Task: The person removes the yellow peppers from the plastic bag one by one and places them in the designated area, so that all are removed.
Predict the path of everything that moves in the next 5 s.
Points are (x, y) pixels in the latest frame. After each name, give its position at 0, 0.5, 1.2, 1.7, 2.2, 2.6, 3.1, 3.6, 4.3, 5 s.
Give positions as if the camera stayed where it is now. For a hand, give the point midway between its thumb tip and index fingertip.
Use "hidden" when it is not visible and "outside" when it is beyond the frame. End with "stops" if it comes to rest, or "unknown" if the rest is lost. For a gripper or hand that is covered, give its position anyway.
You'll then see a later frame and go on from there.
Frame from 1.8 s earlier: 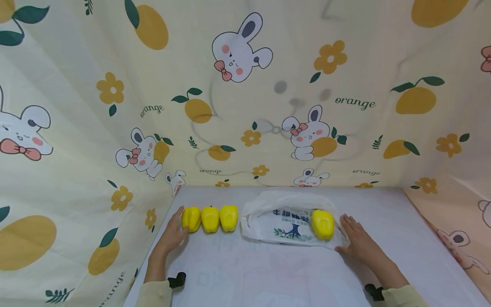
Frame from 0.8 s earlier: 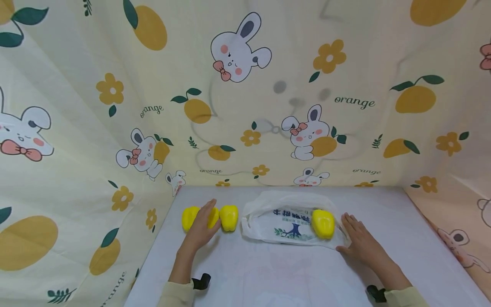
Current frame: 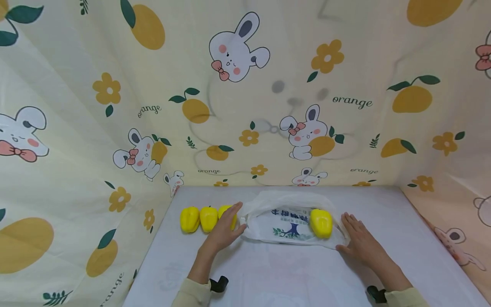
left hand: (249, 214) (266, 219) (286, 222) (299, 223) (309, 221) (316, 223) (320, 222) (323, 223) (323, 222) (315, 219)

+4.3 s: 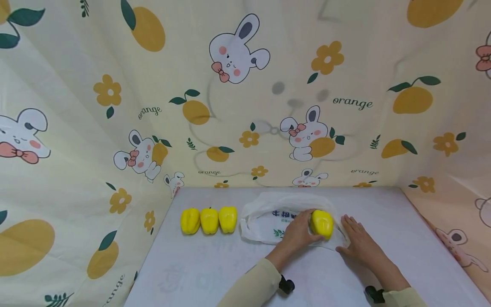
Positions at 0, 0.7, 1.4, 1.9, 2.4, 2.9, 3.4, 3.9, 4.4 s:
yellow bell pepper: (322, 224) (316, 220) (298, 216) (281, 213) (265, 212) (250, 210) (235, 208) (218, 207) (203, 207)
left hand: (324, 223) (316, 220) (299, 216) (283, 213) (266, 213) (250, 211) (235, 210) (219, 208) (205, 208)

